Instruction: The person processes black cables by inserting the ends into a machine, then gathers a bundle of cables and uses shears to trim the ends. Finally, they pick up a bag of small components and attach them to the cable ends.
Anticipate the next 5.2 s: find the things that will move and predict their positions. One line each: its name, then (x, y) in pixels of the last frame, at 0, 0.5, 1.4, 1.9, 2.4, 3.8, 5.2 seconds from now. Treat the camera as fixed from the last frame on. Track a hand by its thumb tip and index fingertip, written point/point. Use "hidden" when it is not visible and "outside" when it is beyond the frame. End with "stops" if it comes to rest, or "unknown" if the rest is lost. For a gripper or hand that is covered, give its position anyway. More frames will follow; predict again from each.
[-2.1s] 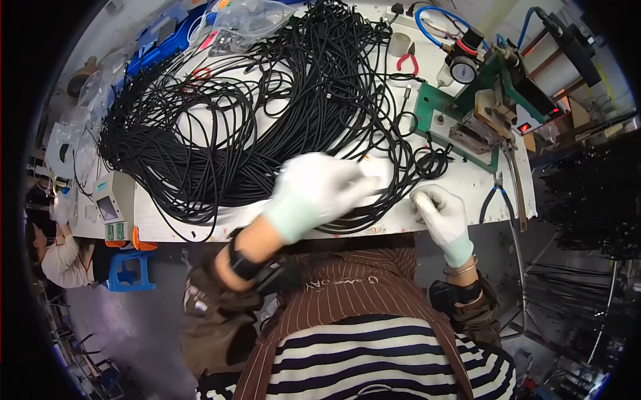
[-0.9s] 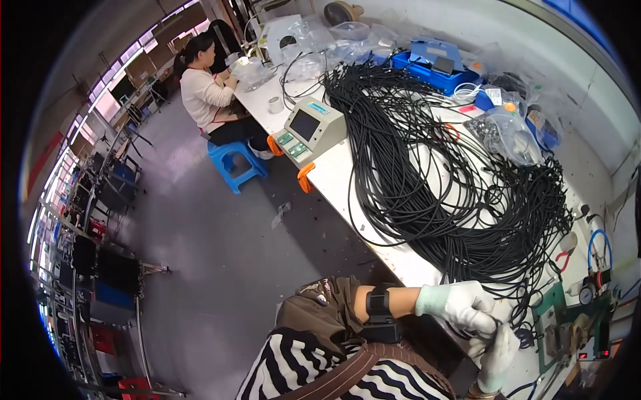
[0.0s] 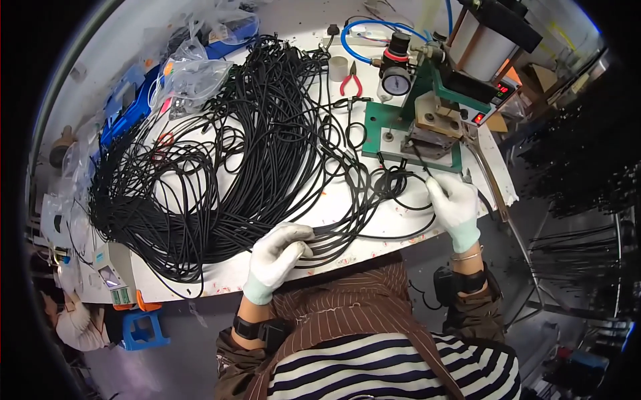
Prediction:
black cable: (403, 238) (403, 246) (386, 248) (396, 235) (405, 244) (394, 239) (238, 268)
left hand: (298, 243)/(308, 233) (295, 250)/(304, 239) (293, 249)/(303, 247) (299, 242)/(311, 237) (319, 250)/(321, 244) (327, 247)/(328, 243) (135, 247)/(148, 229)
right hand: (435, 179)/(435, 184) (432, 176)/(427, 192) (418, 173)/(404, 184) (415, 184)/(413, 172) (438, 170)/(430, 167) (412, 164)/(407, 166) (333, 302)/(324, 283)

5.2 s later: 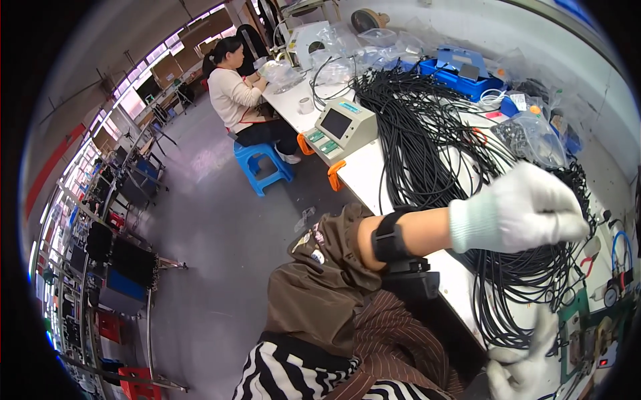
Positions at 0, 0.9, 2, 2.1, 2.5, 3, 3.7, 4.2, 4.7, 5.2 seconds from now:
black cable: (549, 290) (471, 275) hidden hidden hidden hidden hidden hidden hidden hidden
black cable: hidden hidden (541, 327) (530, 334) (531, 309) (504, 356) (502, 362) (502, 387) (515, 383) (515, 385)
left hand: (579, 219)/(576, 220) (410, 54)/(411, 47) (513, 347)/(509, 341) (500, 352)/(499, 345) (537, 280)/(529, 289) (523, 338)/(507, 329) (517, 354)/(527, 347) (512, 351)/(531, 339) (499, 350)/(517, 341) (507, 351)/(516, 344)
right hand: (512, 362)/(516, 348) (551, 313)/(554, 294) (550, 327)/(536, 319) (556, 316)/(542, 310) (530, 325)/(522, 322) (517, 342)/(519, 335) (534, 350)/(528, 340) (531, 358)/(527, 361) (564, 364)/(555, 376) (562, 373)/(563, 368)

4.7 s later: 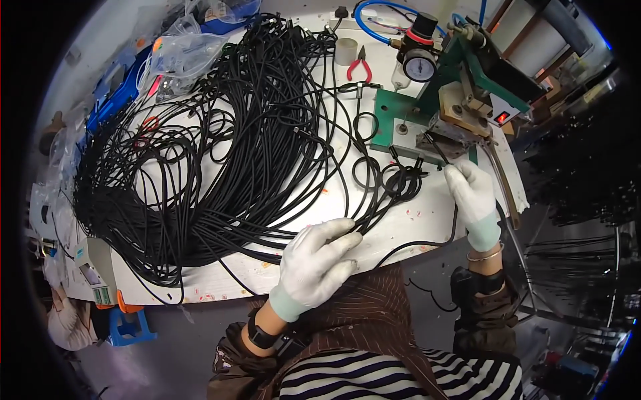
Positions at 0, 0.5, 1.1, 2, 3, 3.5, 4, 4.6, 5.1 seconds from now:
black cable: (416, 243) (426, 223) (406, 229) (408, 230) (400, 225) (380, 294) (205, 269) hidden hidden
black cable: hidden hidden hidden hidden hidden hidden hidden (325, 169) (360, 257)
left hand: (348, 263)/(352, 236) (356, 255)/(356, 238) (365, 254)/(361, 241) (366, 258)/(361, 244) (354, 242)/(352, 223) (353, 266)/(357, 247) unknown
right hand: (446, 170)/(452, 187) (456, 167)/(452, 160) (445, 172)/(445, 162) (445, 173)/(441, 173) (435, 152)/(427, 163) (387, 244)/(379, 221) (338, 238)/(332, 231) (383, 237)/(371, 232) (335, 222)/(333, 183)

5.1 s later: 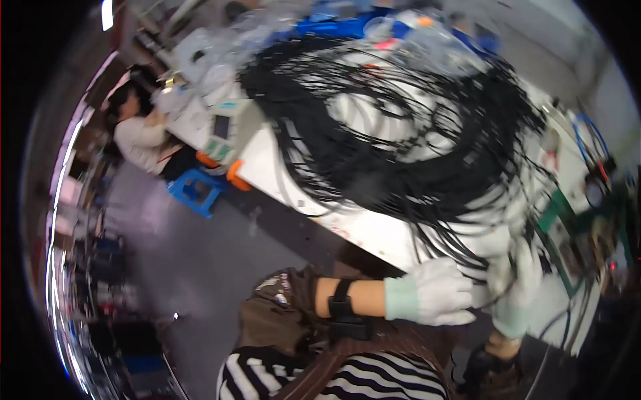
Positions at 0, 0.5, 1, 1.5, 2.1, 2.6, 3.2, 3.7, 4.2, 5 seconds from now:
black cable: (493, 298) (478, 303) (505, 299) (523, 336) (509, 319) (497, 310) (499, 312) (499, 313) (500, 313) (511, 318)
left hand: (467, 312)/(461, 299) (467, 300)/(444, 289) (504, 282)/(488, 282) (498, 326)/(492, 309) (483, 301)/(495, 286) (482, 302)/(491, 288) (491, 299)/(489, 291) (490, 299)/(488, 292) (490, 299)/(490, 289) (494, 287)/(501, 278)
right hand: (501, 262)/(518, 236) (486, 301)/(479, 289) (544, 281)/(534, 263) (577, 308)/(579, 300) (568, 281)/(570, 283) (567, 277)/(570, 275) (579, 276)/(565, 287) (575, 277)/(562, 286) (575, 278)/(566, 283) (569, 272)/(561, 273)

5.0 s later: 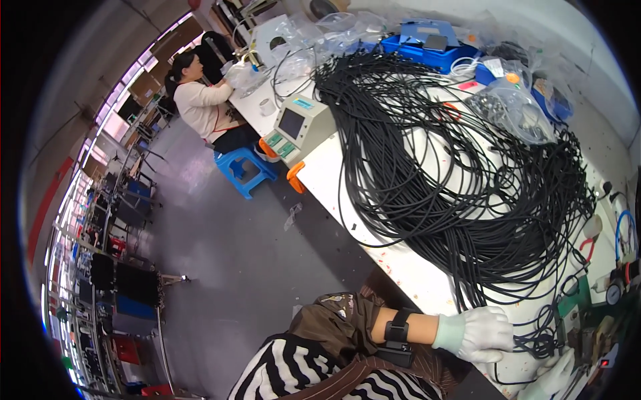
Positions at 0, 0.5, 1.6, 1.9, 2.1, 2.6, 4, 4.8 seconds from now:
black cable: (504, 382) (468, 396) hidden hidden hidden hidden hidden hidden
black cable: hidden hidden (544, 288) (564, 293) (561, 295) (518, 331) (488, 381) (487, 385)
left hand: (500, 351)/(508, 344) (507, 365)/(516, 360) (512, 326)/(506, 317) (535, 321)/(530, 310) (536, 314)/(532, 309) (497, 340)/(497, 332) (516, 332)/(500, 331) (477, 366)/(487, 362)
right hand: (568, 351)/(561, 350) (494, 370)/(494, 357) (529, 365)/(523, 358) (530, 371)/(528, 363) (531, 366)/(532, 349) (513, 347)/(514, 331) (551, 383)/(545, 370) (562, 361)/(558, 364)

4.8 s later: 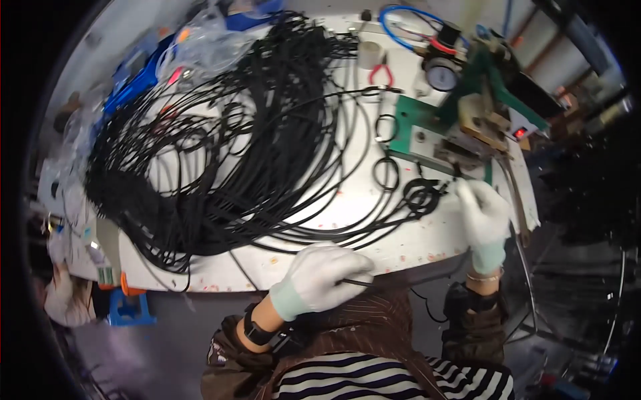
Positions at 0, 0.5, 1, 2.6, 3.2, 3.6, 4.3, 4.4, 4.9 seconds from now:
black cable: (401, 285) (416, 272) (418, 274) (426, 287) (418, 275) (358, 267) (291, 280) (277, 265) (302, 234)
left hand: (367, 284)/(371, 273) (355, 288)/(358, 278) (361, 295)/(361, 279) (363, 308)/(362, 281) (360, 302)/(364, 274) (322, 249)/(337, 234) (78, 176)/(90, 170) unknown
right hand: (462, 186)/(462, 191) (449, 169)/(451, 183) (453, 175)/(447, 189) (462, 195)/(451, 211) (453, 181)/(447, 199) (375, 272)/(376, 276) (331, 289)/(334, 290) (323, 274)/(324, 273) (405, 239)/(395, 225)

